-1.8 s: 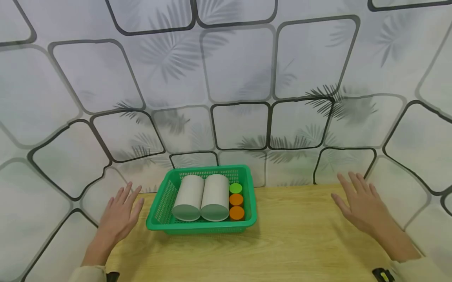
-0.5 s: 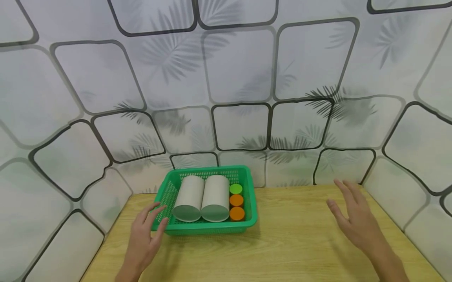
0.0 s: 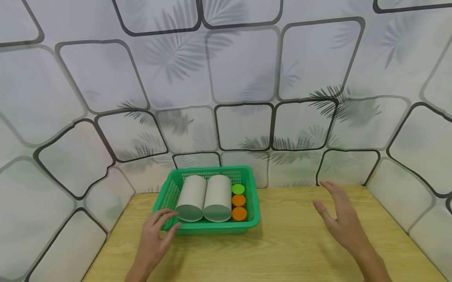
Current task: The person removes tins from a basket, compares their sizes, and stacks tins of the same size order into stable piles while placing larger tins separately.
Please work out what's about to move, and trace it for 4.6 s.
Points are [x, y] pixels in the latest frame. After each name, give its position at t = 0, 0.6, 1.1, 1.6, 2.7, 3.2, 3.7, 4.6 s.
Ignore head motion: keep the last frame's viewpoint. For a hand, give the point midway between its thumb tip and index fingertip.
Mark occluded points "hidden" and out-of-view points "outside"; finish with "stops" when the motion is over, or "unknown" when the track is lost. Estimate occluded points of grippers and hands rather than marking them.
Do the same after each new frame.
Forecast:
left hand: [179, 220] [184, 227] stops
right hand: [316, 191] [292, 194] [269, 196] [253, 195] [233, 208] [232, 213] stops

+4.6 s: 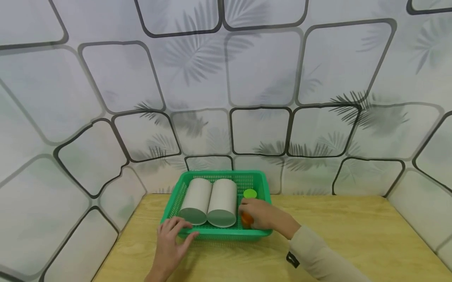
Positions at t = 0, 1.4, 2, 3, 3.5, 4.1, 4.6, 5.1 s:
small orange round tin: [247, 219] [275, 203] [300, 194] [298, 203] stops
right hand: [246, 219] [272, 202] [297, 194] [297, 202] [296, 204] [300, 199] [294, 196] [273, 196]

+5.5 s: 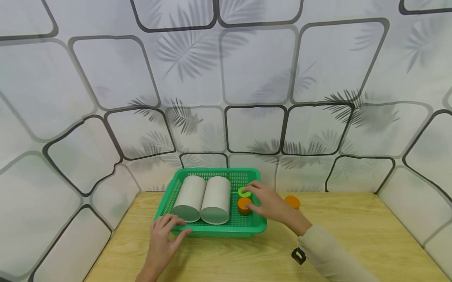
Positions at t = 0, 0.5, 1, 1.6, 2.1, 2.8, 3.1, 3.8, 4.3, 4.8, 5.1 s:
small orange round tin: [244, 206] [244, 206] [242, 205] [242, 207] [240, 205] [246, 199] [254, 198] [271, 197] [286, 196] [295, 194] [298, 193]
right hand: [245, 199] [239, 204] [238, 207] [238, 206] [238, 206] [240, 201] [248, 199] [264, 198] [280, 197] [291, 194] [295, 192]

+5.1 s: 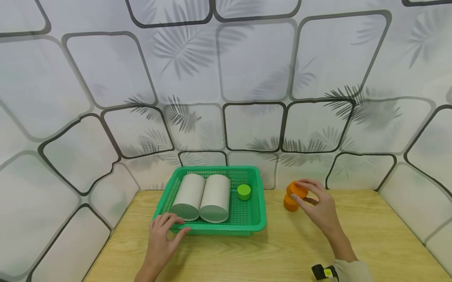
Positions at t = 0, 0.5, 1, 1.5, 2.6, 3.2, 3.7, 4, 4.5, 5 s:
right hand: [294, 191] [296, 191] [295, 193] [293, 194] [294, 195] [295, 192] [293, 191] [287, 192] [272, 191] [259, 185]

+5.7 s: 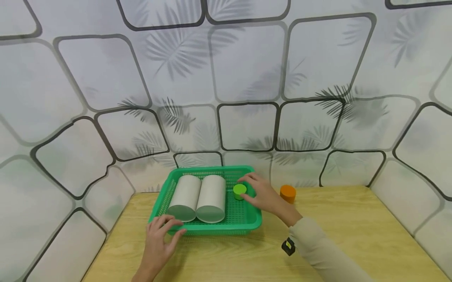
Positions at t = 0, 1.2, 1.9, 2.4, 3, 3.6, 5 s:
small green round tin: [239, 191] [238, 191] [238, 194] [236, 192] [237, 189] [249, 184] [278, 187]
right hand: [239, 189] [233, 192] [235, 193] [233, 191] [233, 191] [241, 187] [275, 187]

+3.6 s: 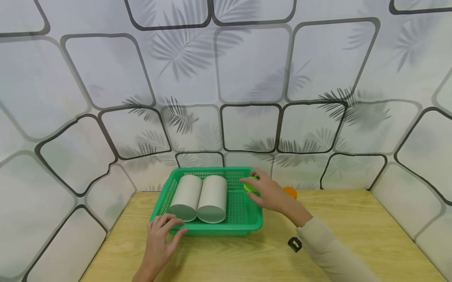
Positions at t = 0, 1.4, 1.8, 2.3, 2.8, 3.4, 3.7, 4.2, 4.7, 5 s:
small green round tin: [251, 185] [280, 188] [287, 187] [290, 187] stops
right hand: [243, 187] [277, 188] [283, 186] [287, 187] [291, 187] stops

